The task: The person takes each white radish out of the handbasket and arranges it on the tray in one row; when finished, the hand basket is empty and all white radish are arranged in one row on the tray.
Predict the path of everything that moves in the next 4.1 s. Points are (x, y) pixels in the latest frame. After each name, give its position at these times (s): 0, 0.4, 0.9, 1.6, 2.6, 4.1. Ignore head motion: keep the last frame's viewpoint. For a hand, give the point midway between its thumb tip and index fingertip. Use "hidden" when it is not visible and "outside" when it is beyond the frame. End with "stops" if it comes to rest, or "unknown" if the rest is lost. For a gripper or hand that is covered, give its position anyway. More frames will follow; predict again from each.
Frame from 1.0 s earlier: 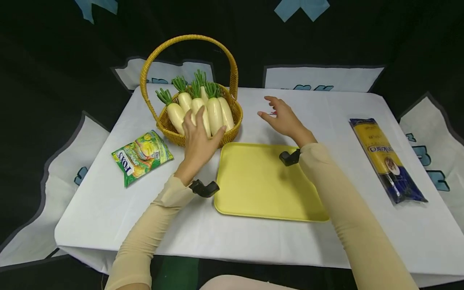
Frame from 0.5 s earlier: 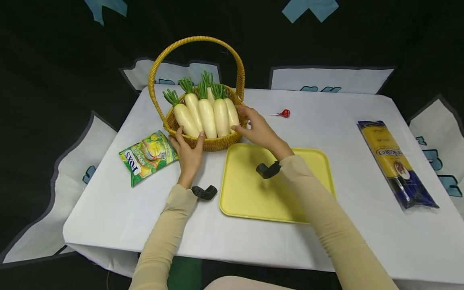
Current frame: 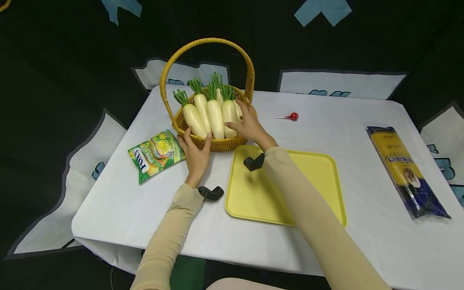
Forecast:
white radish with green top: (230, 118) (228, 118) (227, 118) (231, 113) (252, 157) (238, 183)
right hand: (225, 112) (220, 113) (218, 114) (227, 104) (252, 145) (243, 160)

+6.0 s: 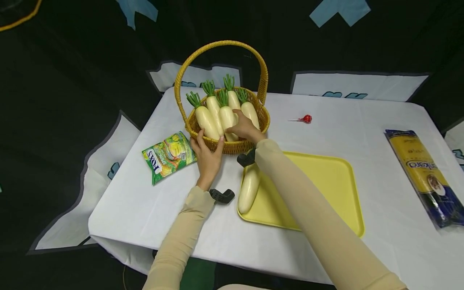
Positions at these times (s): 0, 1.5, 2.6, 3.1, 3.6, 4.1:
white radish with green top: (228, 122) (242, 112) (268, 191) stops
right hand: (224, 120) (240, 106) (268, 182) (269, 183) (266, 174) (265, 136)

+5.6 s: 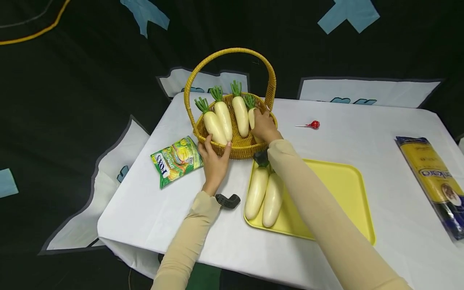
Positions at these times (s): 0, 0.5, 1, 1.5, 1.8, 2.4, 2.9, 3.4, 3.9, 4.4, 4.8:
white radish with green top: (254, 118) (252, 121) (250, 120) (250, 119) (250, 114) (256, 110) (286, 140) (300, 188) (297, 194) (298, 201) (298, 201)
right hand: (247, 120) (245, 120) (244, 115) (243, 113) (246, 106) (255, 102) (284, 130) (296, 177) (294, 183) (296, 178) (295, 163)

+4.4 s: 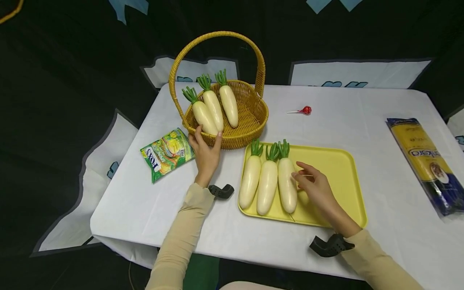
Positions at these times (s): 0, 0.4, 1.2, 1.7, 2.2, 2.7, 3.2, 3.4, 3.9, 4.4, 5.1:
white radish with green top: (229, 106) (229, 106) (229, 106) (229, 106) (229, 105) (229, 106) (229, 105) (228, 105) (226, 100) (242, 102) (305, 161)
right hand: (288, 166) (287, 152) (257, 118) (235, 96) (231, 95) (230, 105) (227, 109) (226, 108) (224, 103) (242, 105) (300, 164)

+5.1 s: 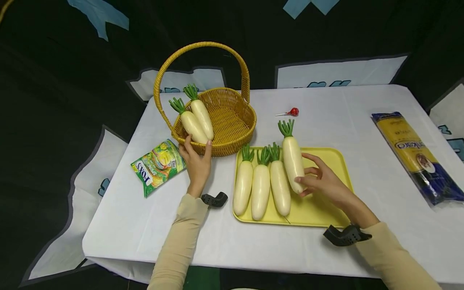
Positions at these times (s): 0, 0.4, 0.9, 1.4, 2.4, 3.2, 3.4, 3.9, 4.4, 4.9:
white radish with green top: (293, 163) (297, 186) (298, 188) (292, 172) stops
right hand: (292, 166) (296, 186) (298, 186) (300, 178) (269, 149) (204, 113) (197, 116) (192, 125) stops

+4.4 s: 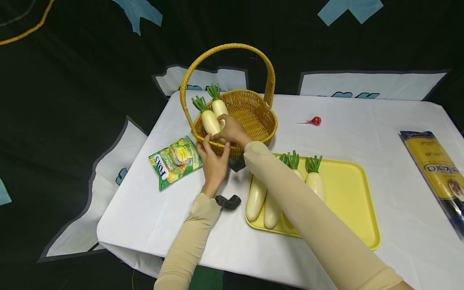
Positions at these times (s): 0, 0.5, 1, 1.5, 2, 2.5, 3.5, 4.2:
white radish with green top: (211, 124) (212, 123) (223, 118) (237, 117) (319, 155) (342, 198) (337, 206) (337, 206)
right hand: (210, 128) (210, 125) (222, 114) (238, 113) (318, 150) (341, 189) (328, 181) (280, 122)

